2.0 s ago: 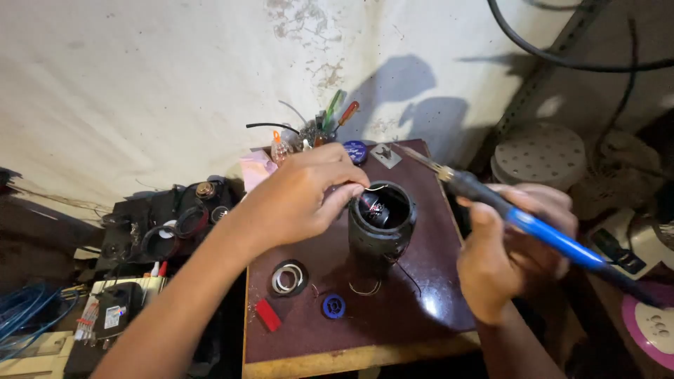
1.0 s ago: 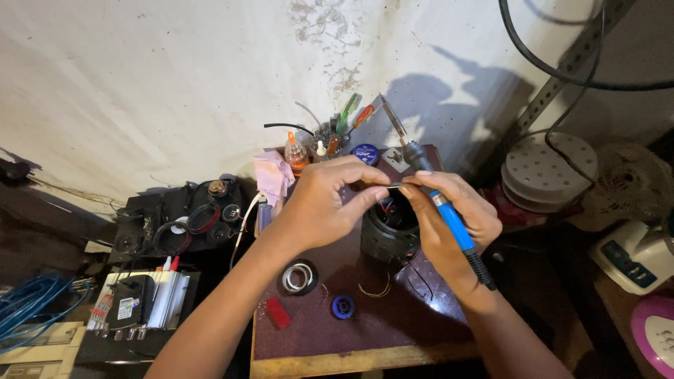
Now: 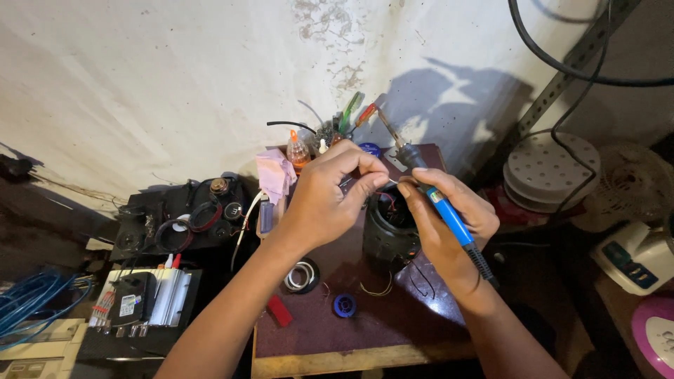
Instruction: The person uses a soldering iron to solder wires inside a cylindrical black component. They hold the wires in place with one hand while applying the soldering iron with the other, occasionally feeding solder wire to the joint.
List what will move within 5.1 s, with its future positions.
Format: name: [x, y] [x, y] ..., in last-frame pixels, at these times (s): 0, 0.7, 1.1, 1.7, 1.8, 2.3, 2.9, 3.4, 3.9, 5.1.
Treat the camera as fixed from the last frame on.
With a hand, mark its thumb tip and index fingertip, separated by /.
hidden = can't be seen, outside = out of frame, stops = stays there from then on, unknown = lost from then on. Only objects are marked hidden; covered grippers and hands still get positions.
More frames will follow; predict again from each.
blue and black soldering iron: [433, 192] [446, 189] [456, 188] [490, 179] [518, 180] [572, 162] [510, 243] [482, 251] [474, 257] [464, 246]
short piece of solder wire: [393, 181] [403, 178] [411, 175] [403, 174] [398, 179] [390, 195] hidden hidden hidden hidden
left hand: [384, 174]/[384, 174] [396, 169]/[397, 171] [402, 169]/[401, 173] [385, 171]/[389, 173] [384, 177]/[385, 181] [376, 182]/[359, 194] [373, 189]/[362, 197] [375, 189]/[374, 195] [375, 188]/[372, 196] [374, 184]/[383, 191]
right hand: [398, 184]/[412, 174] [414, 180]/[433, 172] [423, 174]/[445, 166] [467, 168]/[485, 151] [500, 174]/[514, 153] [568, 160]/[544, 158] [493, 243]/[506, 233] [468, 243]/[477, 230] [462, 249]/[472, 238] [447, 241]/[462, 229]

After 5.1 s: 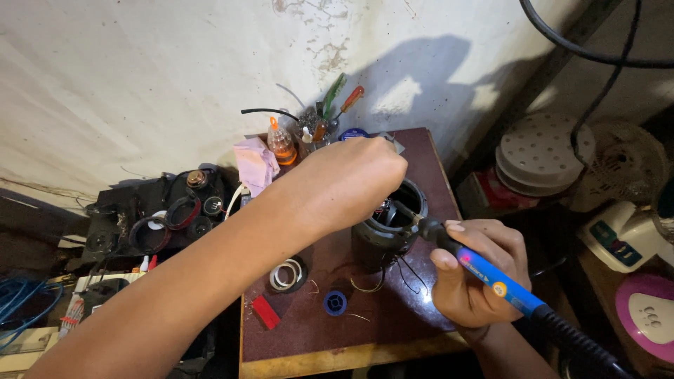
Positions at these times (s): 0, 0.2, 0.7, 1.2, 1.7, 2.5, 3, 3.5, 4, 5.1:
blue and black soldering iron: [461, 254] [461, 253] [458, 253] [456, 254] [456, 255] [470, 255] [477, 257] [463, 252] [463, 251] [553, 273]
right hand: [442, 248]/[459, 234] [443, 247]/[460, 232] [440, 248]/[457, 233] [439, 247]/[454, 235] [436, 251]/[453, 235] [452, 249]/[467, 237] [461, 256]/[510, 264] [445, 246]/[457, 232] [445, 245]/[458, 231] [536, 269]/[548, 252]

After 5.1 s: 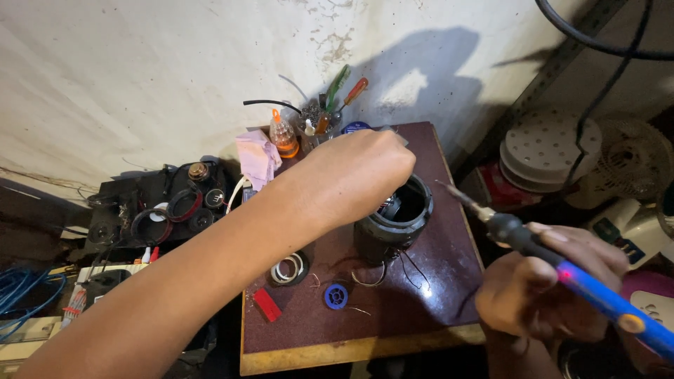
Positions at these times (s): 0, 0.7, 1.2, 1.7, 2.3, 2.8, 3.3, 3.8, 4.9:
blue and black soldering iron: [560, 271] [559, 243] [555, 242] [560, 250] [612, 240] [615, 243] [598, 252] [511, 239] [474, 230]
right hand: [544, 266]/[556, 249] [544, 236]/[555, 219] [540, 233]/[552, 219] [545, 245]/[543, 229] [599, 235]/[585, 220] [609, 240]/[597, 225] [585, 249]/[578, 229] [492, 234]/[497, 221] [457, 224]/[467, 214]

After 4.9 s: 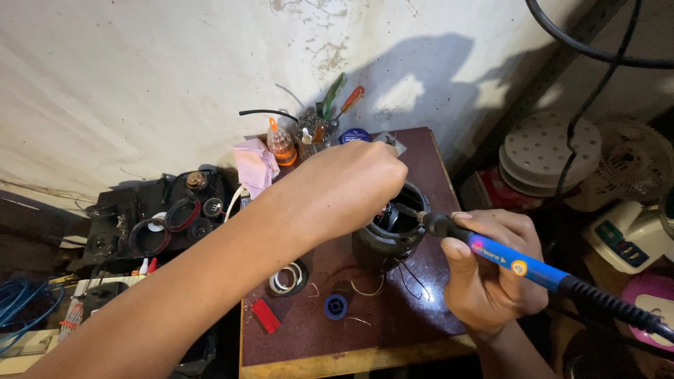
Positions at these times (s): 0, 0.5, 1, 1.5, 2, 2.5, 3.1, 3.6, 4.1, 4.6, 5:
blue and black soldering iron: [472, 242] [470, 243] [469, 245] [492, 251] [558, 272] [562, 274] [482, 255] [466, 251] stops
right hand: [454, 237]/[465, 226] [451, 239]/[463, 228] [449, 240]/[463, 226] [476, 244]/[514, 242] [543, 270]/[552, 247] [544, 268]/[555, 247] [466, 248]/[475, 235] [447, 246]/[462, 230] stops

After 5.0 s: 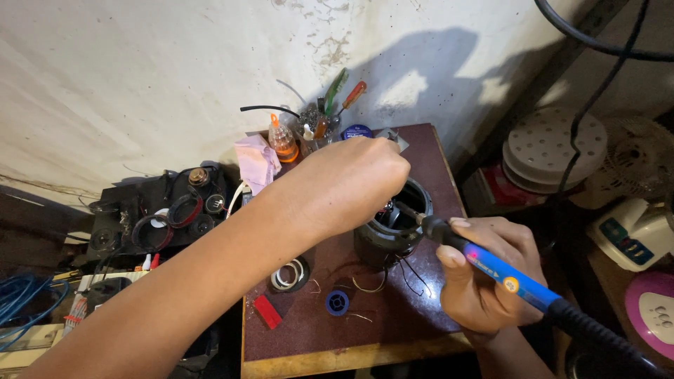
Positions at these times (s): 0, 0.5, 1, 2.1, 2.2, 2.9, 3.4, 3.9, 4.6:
blue and black soldering iron: [468, 251] [464, 249] [469, 250] [469, 250] [472, 248] [464, 246] [467, 249] [506, 265] [594, 290]
right hand: [450, 244]/[462, 230] [445, 243]/[458, 230] [450, 242]/[464, 229] [451, 241]/[464, 230] [456, 242]/[468, 228] [447, 243]/[457, 228] [449, 241]/[459, 229] [487, 260]/[499, 252] [578, 295]/[578, 263]

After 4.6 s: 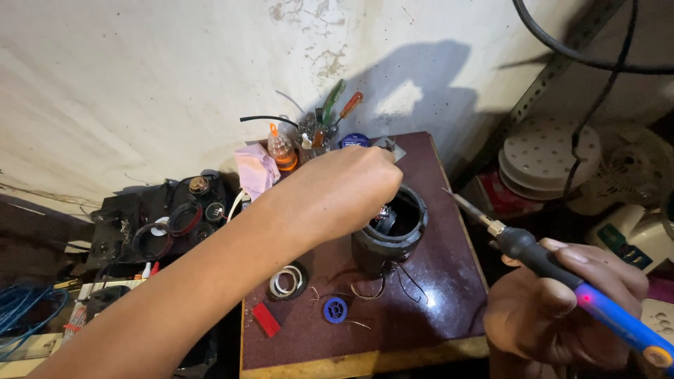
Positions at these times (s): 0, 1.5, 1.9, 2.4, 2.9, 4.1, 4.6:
blue and black soldering iron: [580, 294] [582, 222] [549, 220] [551, 225] [577, 235] [477, 259] [473, 260]
short piece of solder wire: hidden [367, 187] [359, 196] [363, 196] [383, 198] hidden hidden
left hand: [359, 192]/[361, 198] [354, 188]/[359, 188] [342, 198]/[348, 200] [346, 196]/[350, 201] [372, 202]/[371, 208] [362, 204]/[345, 223] [365, 203]/[348, 219]
right hand: [564, 299]/[566, 268] [568, 209]/[556, 198] [539, 211]/[520, 202] [540, 220]/[528, 204] [562, 233]/[557, 212] [456, 244]/[464, 250] [453, 252]/[492, 266]

